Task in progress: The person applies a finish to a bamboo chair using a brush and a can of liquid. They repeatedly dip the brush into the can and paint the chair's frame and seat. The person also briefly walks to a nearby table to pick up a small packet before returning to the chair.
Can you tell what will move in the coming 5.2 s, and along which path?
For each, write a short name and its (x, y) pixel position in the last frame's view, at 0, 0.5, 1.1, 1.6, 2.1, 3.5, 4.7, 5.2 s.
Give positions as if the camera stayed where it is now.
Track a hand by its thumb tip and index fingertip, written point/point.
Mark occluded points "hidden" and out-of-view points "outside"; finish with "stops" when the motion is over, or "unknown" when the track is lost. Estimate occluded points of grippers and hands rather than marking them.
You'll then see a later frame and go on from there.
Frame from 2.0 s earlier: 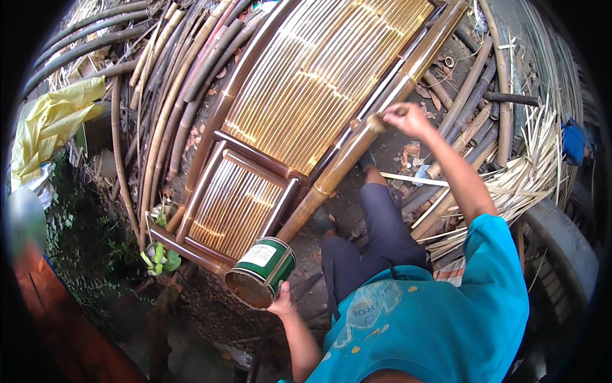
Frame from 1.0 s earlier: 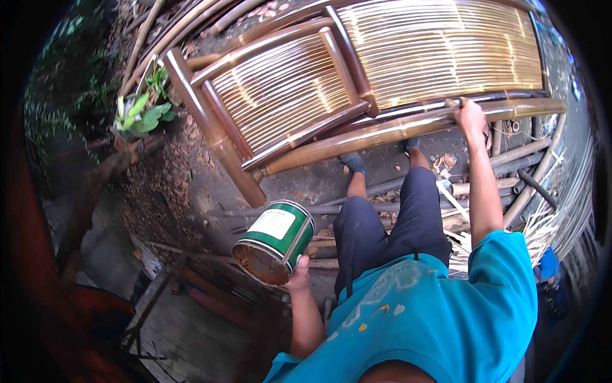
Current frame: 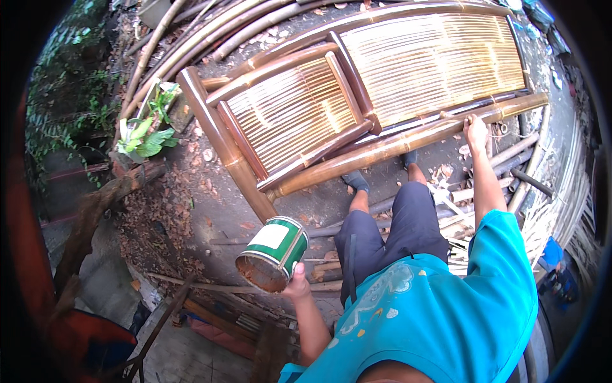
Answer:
green tin can: (272, 254) (302, 279) (309, 316) (261, 334) (205, 324) (84, 117) (118, 10) (122, 6)
wooden-handled paintbrush: (455, 118) (359, 189) (297, 330) (258, 365) (209, 330) (77, 126) (105, 18) (111, 12)
left hand: (296, 264)/(265, 254) (335, 280)/(291, 275) (338, 314)/(300, 315) (273, 342)/(260, 331) (216, 323)/(200, 323) (89, 129)/(80, 114) (109, 25)/(115, 8) (111, 8)/(125, 4)
right hand: (462, 120)/(466, 119) (361, 188)/(360, 183) (328, 330)/(303, 335) (288, 360)/(268, 374) (214, 327)/(188, 334) (161, 134)/(172, 118) (155, 96)/(164, 104) (148, 91)/(151, 93)

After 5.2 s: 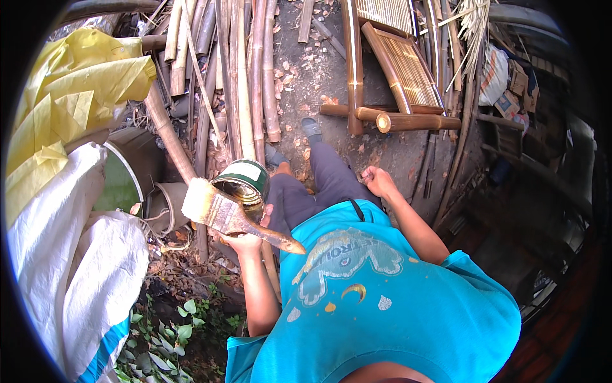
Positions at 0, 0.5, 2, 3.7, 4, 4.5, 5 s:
green tin can: (240, 190) (242, 173) (258, 167) (313, 147) (383, 172) (447, 199) (460, 206)
wooden-handled paintbrush: (234, 218) (235, 211) (258, 203) (288, 165) (371, 178) (444, 202) (489, 225)
left hand: (239, 210)/(223, 193) (274, 195)/(231, 185) (294, 164)/(272, 168) (326, 174)/(296, 138) (387, 196)/(370, 158) (446, 214)/(446, 190) (456, 220)/(463, 193)
right hand: (364, 179)/(367, 177) (413, 127)/(406, 120) (405, 114)/(403, 113) (374, 200)/(377, 200) (392, 197)/(393, 194) (455, 221)/(471, 210) (483, 236)/(489, 230)

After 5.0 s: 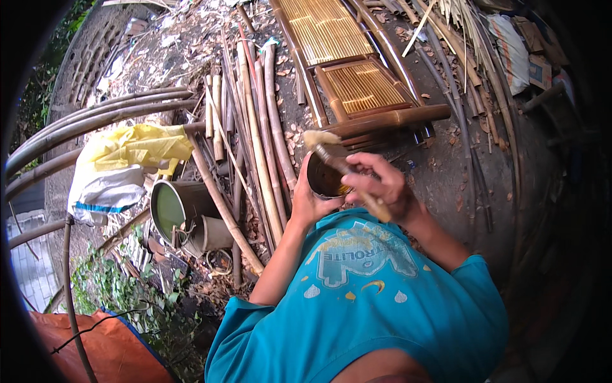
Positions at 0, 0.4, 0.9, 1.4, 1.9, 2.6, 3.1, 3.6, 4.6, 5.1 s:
green tin can: (328, 173) (322, 163) (265, 145) (228, 144) (209, 124) (214, 62) (215, 65) (215, 59) (219, 44) (216, 32)
wooden-handled paintbrush: (344, 172) (333, 153) (247, 133) (220, 129) (228, 108) (303, 50) (301, 59) (300, 63) (291, 50) (290, 37)
left hand: (345, 196)/(317, 154) (329, 186)/(302, 144) (272, 167)/(248, 131) (238, 160)/(215, 135) (222, 130)/(207, 121) (222, 65)/(211, 63) (222, 63)/(215, 68) (222, 56)/(215, 63) (226, 41)/(218, 47) (225, 31)/(209, 34)
right hand: (352, 198)/(349, 179) (332, 149)/(336, 148) (246, 136)/(250, 131) (219, 127)/(224, 126) (245, 88)/(242, 94) (304, 51)/(306, 51) (302, 59)/(301, 59) (301, 62)/(300, 64) (294, 53)/(292, 51) (290, 35)/(295, 35)

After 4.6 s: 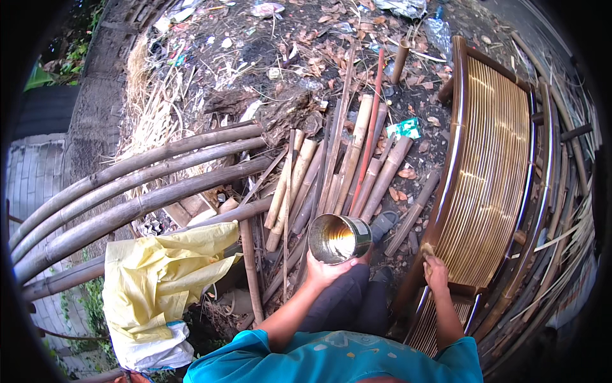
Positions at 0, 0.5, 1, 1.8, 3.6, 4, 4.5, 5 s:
green tin can: (338, 238) (342, 292) (374, 350) (339, 204) outside outside outside hidden
wooden-handled paintbrush: (427, 254) (433, 299) outside (350, 212) outside outside outside hidden
left hand: (353, 262)/(334, 234) (355, 321)/(326, 272) (372, 368)/(365, 322) (361, 261)/(313, 145) outside outside outside unknown
right hand: (425, 267)/(426, 260) (435, 302)/(440, 298) outside (417, 291)/(481, 269) (484, 70)/(485, 74) (420, 14)/(423, 18) outside (455, 89)/(449, 87)

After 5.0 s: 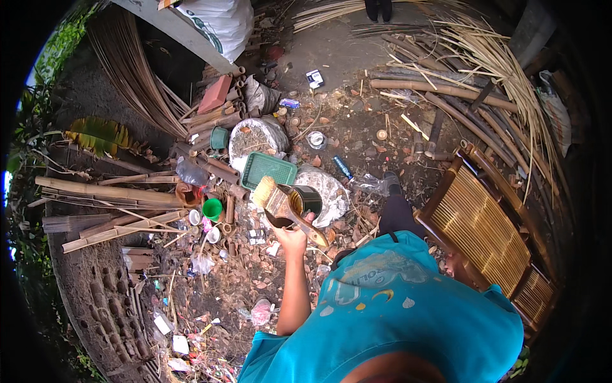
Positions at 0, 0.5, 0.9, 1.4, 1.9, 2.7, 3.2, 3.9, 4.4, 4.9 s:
green tin can: (293, 205) (341, 118) (341, 87) (295, 90) (284, 99) (318, 119) (325, 122) (326, 114) (326, 114) hidden
wooden-handled paintbrush: (286, 208) (343, 115) (340, 81) (285, 86) (273, 98) (313, 117) (319, 121) (319, 112) hidden hidden
left hand: (317, 213)/(280, 196) (364, 122)/(327, 114) (358, 97)/(326, 93) (309, 90)/(288, 101) (316, 100)/(314, 121) (358, 80)/(366, 88) (358, 78)/(365, 85) (358, 78)/(365, 86) (395, 84)/(405, 91) (418, 70)/(422, 67)
right hand: (450, 256)/(448, 260) (406, 100)/(406, 96) (344, 85)/(332, 57) (302, 89)/(270, 75) (288, 96)/(262, 101) (323, 117)/(305, 117) (331, 119)/(313, 120) (319, 105)/(306, 110) (324, 96)/(315, 104) (331, 115)/(330, 118)

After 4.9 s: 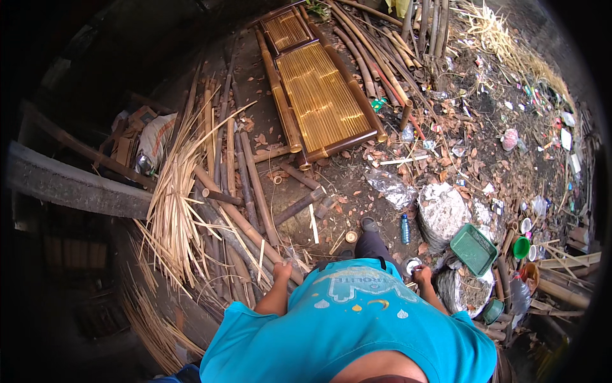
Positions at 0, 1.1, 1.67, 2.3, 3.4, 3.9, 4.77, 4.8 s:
left hand: (289, 261)/(278, 262) (296, 199)/(311, 199) (270, 184)/(297, 165) (254, 216)/(273, 209) (274, 251)/(279, 262) (282, 248)/(283, 262) (285, 237)/(286, 248) (285, 239)/(286, 250)
right hand: (409, 269)/(411, 267) (337, 192)/(320, 175) (358, 193)/(351, 179) (398, 194)/(399, 197) (395, 200)/(401, 193) (396, 201)/(402, 196) (401, 201)/(403, 203) (401, 202)/(403, 203)

